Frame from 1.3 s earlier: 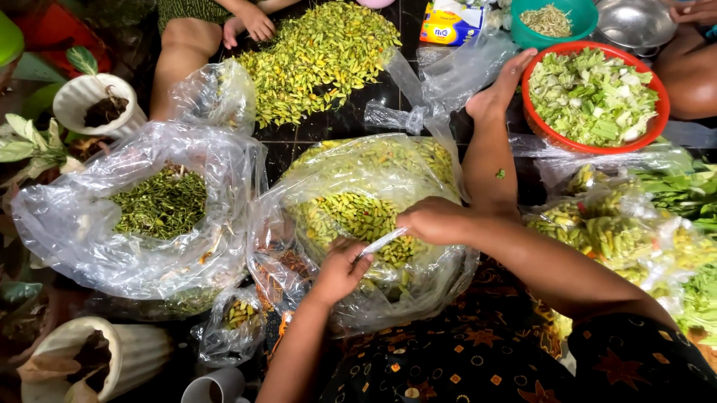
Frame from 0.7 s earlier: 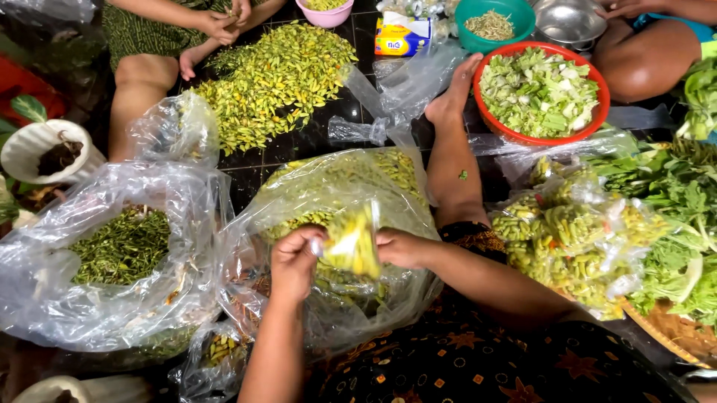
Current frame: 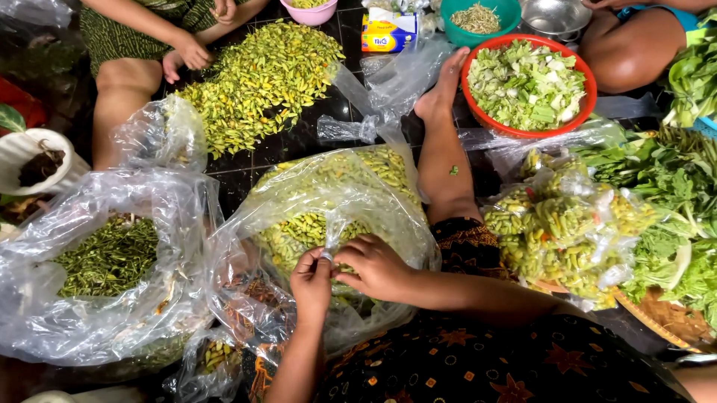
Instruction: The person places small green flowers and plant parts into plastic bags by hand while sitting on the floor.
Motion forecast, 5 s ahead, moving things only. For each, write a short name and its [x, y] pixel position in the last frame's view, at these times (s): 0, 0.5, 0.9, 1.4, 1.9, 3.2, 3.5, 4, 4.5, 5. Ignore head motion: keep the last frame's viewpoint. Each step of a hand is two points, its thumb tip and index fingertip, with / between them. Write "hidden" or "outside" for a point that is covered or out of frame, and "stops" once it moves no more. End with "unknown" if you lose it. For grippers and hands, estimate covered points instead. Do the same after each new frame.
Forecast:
small plastic bag filled with green buds: [334, 255] [350, 275] [352, 281] [345, 285] [379, 268] hidden hidden hidden hidden hidden
small empty clear plastic bag: hidden hidden hidden hidden hidden hidden [519, 138] [512, 146] [489, 134] [409, 86]
left hand: [325, 258]/[329, 249] [344, 264]/[348, 262] [343, 269]/[350, 269] [338, 270]/[333, 253] [369, 272]/[369, 251] [371, 267]/[372, 254] [366, 266]/[368, 258] stops
right hand: [338, 267]/[335, 260] [351, 256]/[349, 250] [350, 261]/[345, 260] [345, 273]/[345, 275] [386, 235]/[382, 235] [479, 164]/[492, 141] [478, 149]/[505, 143] [493, 149]/[503, 152] [492, 135]/[498, 136] [436, 99]/[423, 95]

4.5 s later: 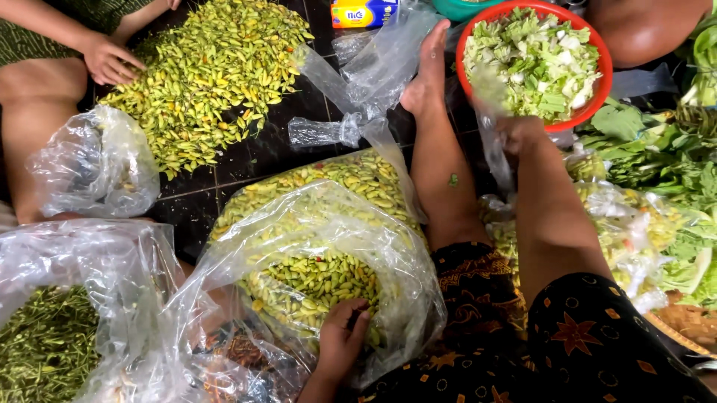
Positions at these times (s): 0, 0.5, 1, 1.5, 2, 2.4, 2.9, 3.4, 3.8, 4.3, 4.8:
small empty clear plastic bag: [493, 132] [409, 107] [423, 208] [372, 326] [312, 345] [320, 367] [353, 367] [352, 365] [347, 356] hidden [293, 360]
narrow empty clear plastic bag: hidden [456, 169] [432, 168] [453, 208] stops
left hand: [366, 313]/[366, 303] [367, 322]/[367, 310] [363, 326]/[362, 311] [386, 378]/[370, 337] [316, 347]/[310, 347] [362, 365]/[354, 362] [354, 358]/[345, 351] [356, 362]/[347, 351] [343, 354]/[334, 333] [407, 299]/[480, 292] [309, 365]/[283, 342]
right hand: [496, 132]/[503, 133] [444, 121]/[427, 115] [445, 217]/[427, 210] [381, 294]/[376, 301] [355, 356]/[353, 348] [352, 371]/[373, 362] [371, 352]/[359, 350] [361, 345]/[357, 347] [362, 331]/[363, 336] unknown

